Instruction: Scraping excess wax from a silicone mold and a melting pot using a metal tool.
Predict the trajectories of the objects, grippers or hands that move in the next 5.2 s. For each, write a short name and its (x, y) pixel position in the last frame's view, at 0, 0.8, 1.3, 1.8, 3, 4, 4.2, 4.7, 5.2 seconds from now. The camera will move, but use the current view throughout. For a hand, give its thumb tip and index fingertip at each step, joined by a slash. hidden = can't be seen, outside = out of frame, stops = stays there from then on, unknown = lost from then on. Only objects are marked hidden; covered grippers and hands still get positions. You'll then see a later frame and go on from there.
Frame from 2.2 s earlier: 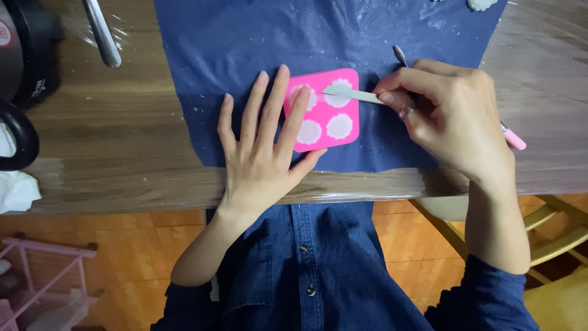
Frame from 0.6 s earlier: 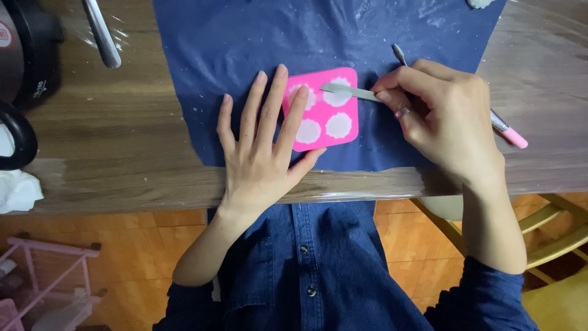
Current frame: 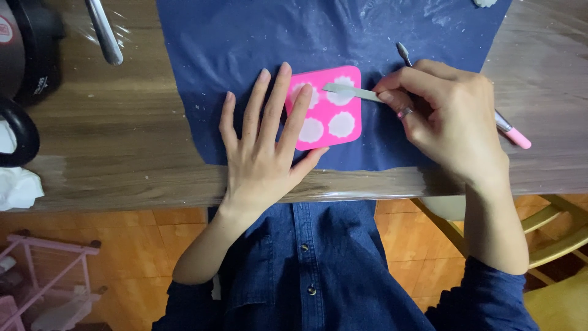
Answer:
flat metal scraper blade: (356, 92) (349, 93) (354, 96) (358, 97) (356, 100) (353, 100) (351, 100) (355, 101) (346, 102)
right hand: (391, 88)/(380, 94) (386, 91)/(375, 94) (388, 93)/(378, 97) (390, 96)/(381, 102) (383, 103)/(378, 103) (381, 103)/(377, 105) (380, 101)/(375, 103) (383, 104)/(379, 106) (379, 101)/(373, 105)

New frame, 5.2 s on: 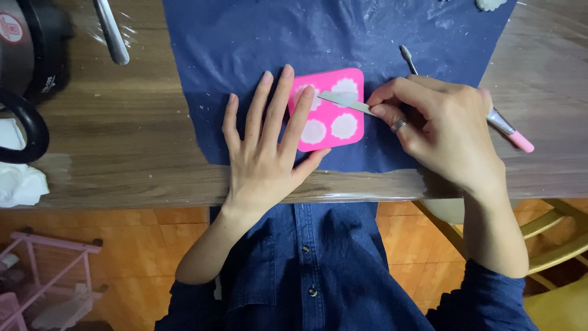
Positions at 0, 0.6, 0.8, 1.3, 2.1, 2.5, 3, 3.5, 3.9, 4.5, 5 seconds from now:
flat metal scraper blade: (349, 103) (361, 105) (359, 105) (359, 102) (357, 103) (359, 105) (357, 109) (342, 177) (346, 181) (346, 181) (358, 168)
left hand: (334, 140)/(308, 90) (335, 139)/(309, 89) (335, 140)/(309, 89) (334, 139)/(308, 91) (334, 140)/(308, 90) (334, 139)/(308, 90) (334, 140)/(309, 90) (344, 185)/(336, 158) (338, 188)/(336, 173) (312, 191)/(320, 196) unknown
right hand: (382, 103)/(375, 107) (392, 106)/(387, 111) (392, 105)/(386, 110) (389, 102)/(386, 111) (391, 103)/(384, 109) (388, 105)/(384, 111) (395, 107)/(382, 112) (401, 174)/(367, 173) (380, 178)/(371, 177) (379, 183)/(373, 185) (393, 180)/(383, 177)

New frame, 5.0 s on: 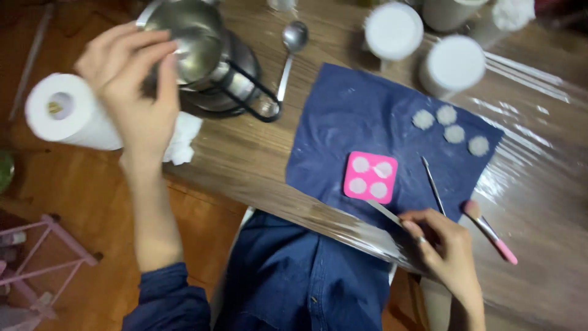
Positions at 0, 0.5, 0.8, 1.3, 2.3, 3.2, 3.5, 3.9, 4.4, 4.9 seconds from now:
flat metal scraper blade: (386, 212) (416, 189) (410, 175) (413, 172) (400, 160) (412, 179) (416, 171) (419, 174) (416, 177) (413, 180)
left hand: (174, 52)/(180, 53) (285, 196)/(283, 188) (383, 221)/(389, 176) (380, 221)/(388, 173) (370, 215)/(376, 168) (376, 207)/(376, 167) (379, 207)/(379, 165) (378, 217)/(399, 174) (378, 220)/(395, 174) (377, 220)/(383, 165)
right hand: (408, 224)/(401, 225) (433, 200)/(427, 203) (426, 187)/(421, 188) (431, 183)/(425, 186) (417, 171)/(419, 170) (430, 190)/(426, 182) (433, 186)/(430, 178) (436, 188)/(434, 180) (431, 190)/(430, 184) (430, 192)/(429, 185)

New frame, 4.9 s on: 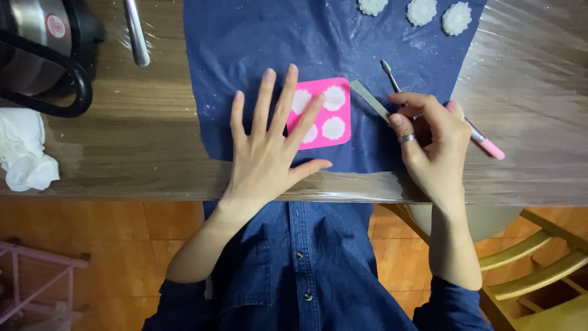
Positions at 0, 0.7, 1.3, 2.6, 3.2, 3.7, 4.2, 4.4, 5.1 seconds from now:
flat metal scraper blade: (370, 100) (366, 118) (326, 172) (349, 196) (350, 200) (356, 196) (353, 206) (353, 206) (353, 212)
left hand: (336, 162)/(325, 94) (352, 170)/(334, 120) (324, 165)/(325, 167) (314, 219)/(306, 190) (323, 190)/(322, 199) (323, 183)/(322, 193) (333, 198)/(333, 206) (328, 198)/(336, 204) (327, 206)/(336, 209)
right hand: (395, 111)/(391, 103) (393, 133)/(399, 120) (351, 183)/(358, 184) (382, 209)/(404, 205) (384, 210)/(380, 214) (389, 217)/(407, 240) (381, 216)/(405, 238) (384, 216)/(412, 236) (385, 228)/(422, 254)

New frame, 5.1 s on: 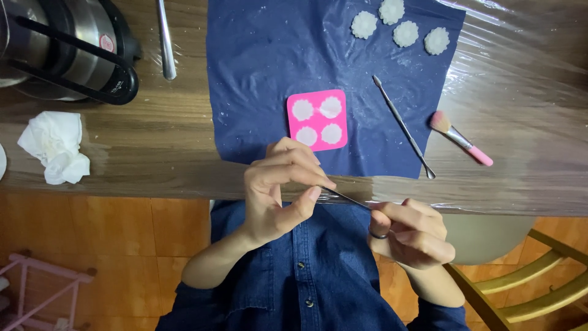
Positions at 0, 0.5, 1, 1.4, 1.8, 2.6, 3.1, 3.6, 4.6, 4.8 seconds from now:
flat metal scraper blade: (346, 198) (348, 195) (348, 197) (352, 195) (425, 87) outside hidden hidden hidden hidden
pink silicone mold: (317, 120) (317, 120) (317, 120) (317, 120) (317, 120) (317, 120) (317, 120) (317, 120) (312, 120) (309, 87)
left hand: (322, 186)/(330, 191) (327, 194)/(333, 186) (326, 190)/(331, 192) (321, 188)/(329, 187) outside/(7, 145) outside outside (289, 172)/(269, 139) (318, 86)/(334, 80) (304, 63)/(314, 38)
right hand: (377, 216)/(411, 240) (381, 213)/(417, 235) (376, 216)/(411, 239) (387, 212)/(425, 233) (455, 101)/(480, 99) outside outside (334, 126)/(341, 73) (325, 145)/(321, 87) (332, 109)/(343, 33)

